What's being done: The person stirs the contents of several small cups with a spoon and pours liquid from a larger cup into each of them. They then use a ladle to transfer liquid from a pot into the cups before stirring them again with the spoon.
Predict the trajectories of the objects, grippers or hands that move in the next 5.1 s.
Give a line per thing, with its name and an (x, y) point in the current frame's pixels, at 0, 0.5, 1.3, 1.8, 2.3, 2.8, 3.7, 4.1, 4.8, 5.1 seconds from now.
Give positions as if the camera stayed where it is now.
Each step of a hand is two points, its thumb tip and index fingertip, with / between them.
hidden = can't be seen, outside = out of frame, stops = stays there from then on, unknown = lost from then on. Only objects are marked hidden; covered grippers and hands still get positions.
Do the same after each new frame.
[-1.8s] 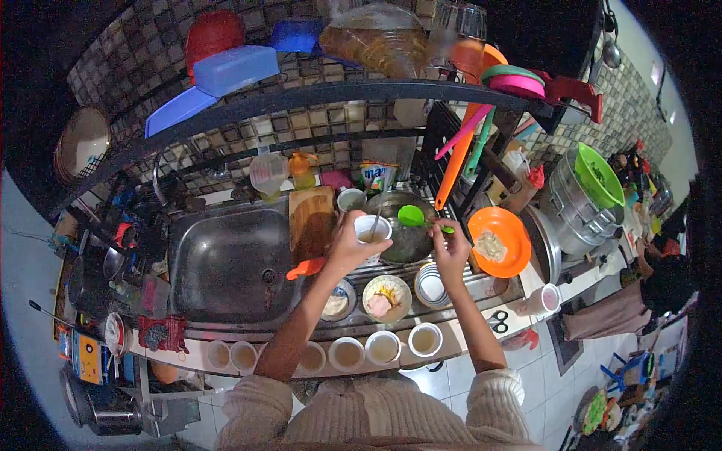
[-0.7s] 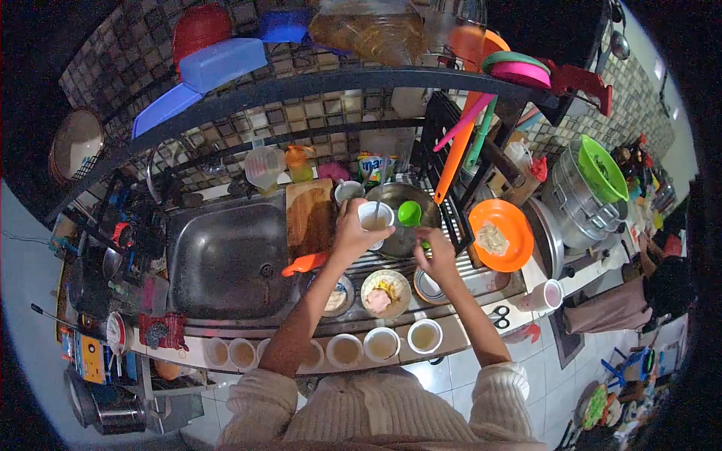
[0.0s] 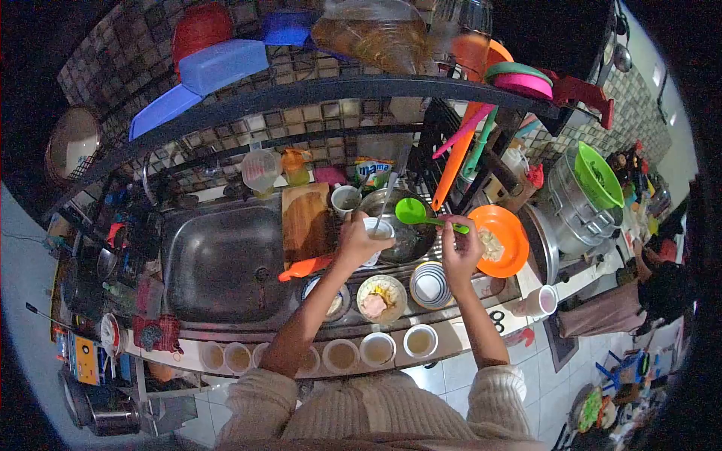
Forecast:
white plastic cup: (377, 232) (380, 228) (458, 335) (466, 334) (460, 331) (458, 327) (459, 334) (467, 326) (240, 365) (186, 364)
green plastic ladle: (423, 216) (416, 217) (388, 222) stops
long metal spoon: (377, 223) (382, 219) (477, 329) (477, 343) (471, 336) (469, 342) (493, 341) (511, 333) (353, 294) (349, 285)
left hand: (392, 243)/(367, 222) (396, 240)/(372, 215) (460, 358)/(463, 311) (455, 352)/(472, 316) (450, 354)/(466, 321) (447, 352)/(462, 318) (447, 353)/(463, 316) (469, 346)/(470, 292) (267, 391)/(205, 328) (201, 385)/(158, 330)
right hand: (445, 224)/(447, 221) (422, 250)/(427, 243) (494, 312)/(497, 306) (490, 348)/(487, 343) (478, 343)/(476, 338) (481, 344)/(478, 341) (509, 351)/(511, 347) (566, 331)/(558, 332) (394, 281)/(387, 281) (368, 281)/(366, 280)

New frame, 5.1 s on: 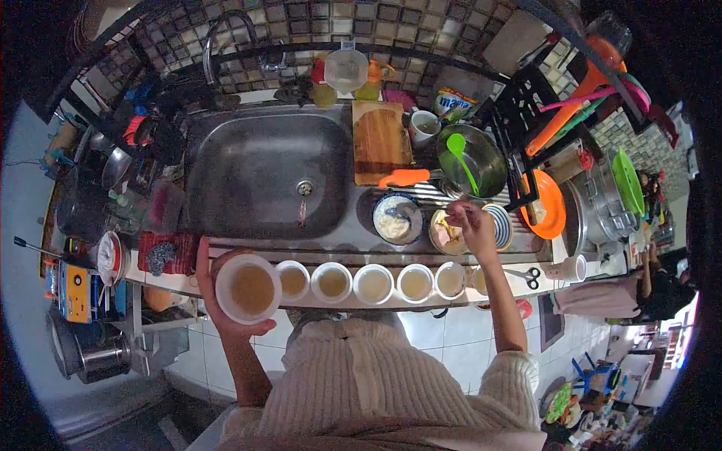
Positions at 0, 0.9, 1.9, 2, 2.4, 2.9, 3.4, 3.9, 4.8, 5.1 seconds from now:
white plastic cup: (248, 289) hidden (397, 268) (417, 268) (470, 276) (504, 285) (529, 292) (533, 298) (529, 284) (520, 281)
long metal spoon: (433, 207) (432, 216) (489, 222) (503, 235) (539, 278) (563, 293) (580, 300) (576, 302) (549, 280) (542, 277)
right hand: (456, 207)/(450, 206) (462, 199)/(454, 202) (560, 211)/(544, 213) (573, 224)/(556, 228) (593, 279)/(579, 276) (585, 302)/(585, 295) (592, 312)/(595, 302) (584, 310)/(585, 300) (557, 277)/(555, 273) (549, 275)/(547, 270)

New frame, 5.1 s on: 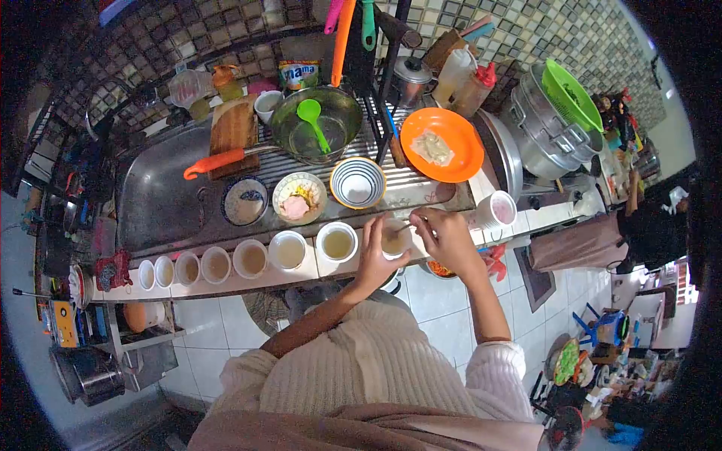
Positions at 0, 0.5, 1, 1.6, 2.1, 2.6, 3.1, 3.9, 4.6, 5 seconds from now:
long metal spoon: (404, 228) (395, 233) (400, 233) (401, 231) (401, 232) (395, 237) (396, 232) (392, 235) (400, 230) (394, 239)
right hand: (414, 224)/(415, 218) (406, 224)/(407, 222) (413, 220)/(416, 221) (414, 218)/(419, 222) (411, 222)/(416, 222) (402, 242)/(400, 235) (407, 239)/(402, 229) (407, 232)/(407, 228) (413, 229)/(412, 223) (402, 241)/(399, 235)

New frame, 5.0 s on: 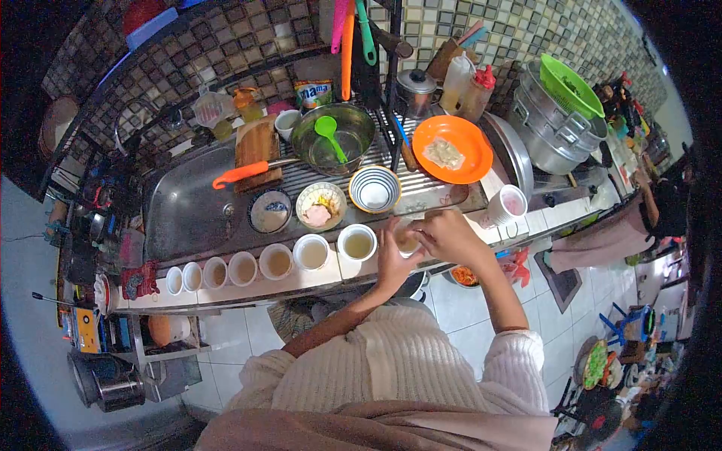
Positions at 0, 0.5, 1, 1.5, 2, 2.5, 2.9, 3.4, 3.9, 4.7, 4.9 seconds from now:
long metal spoon: (408, 233) (407, 228) (411, 226) (436, 234) (424, 260) (406, 230) (413, 228) (407, 223) (406, 233) (406, 235) (401, 232)
right hand: (416, 235)/(413, 230) (421, 221)/(420, 216) (427, 225)/(426, 221) (462, 269)/(462, 254) (442, 266)/(439, 256) (416, 237)/(414, 228) (421, 216)/(423, 213) (415, 216)/(415, 214) (412, 240)/(412, 236) (413, 247)/(409, 239) (410, 243)/(407, 235)

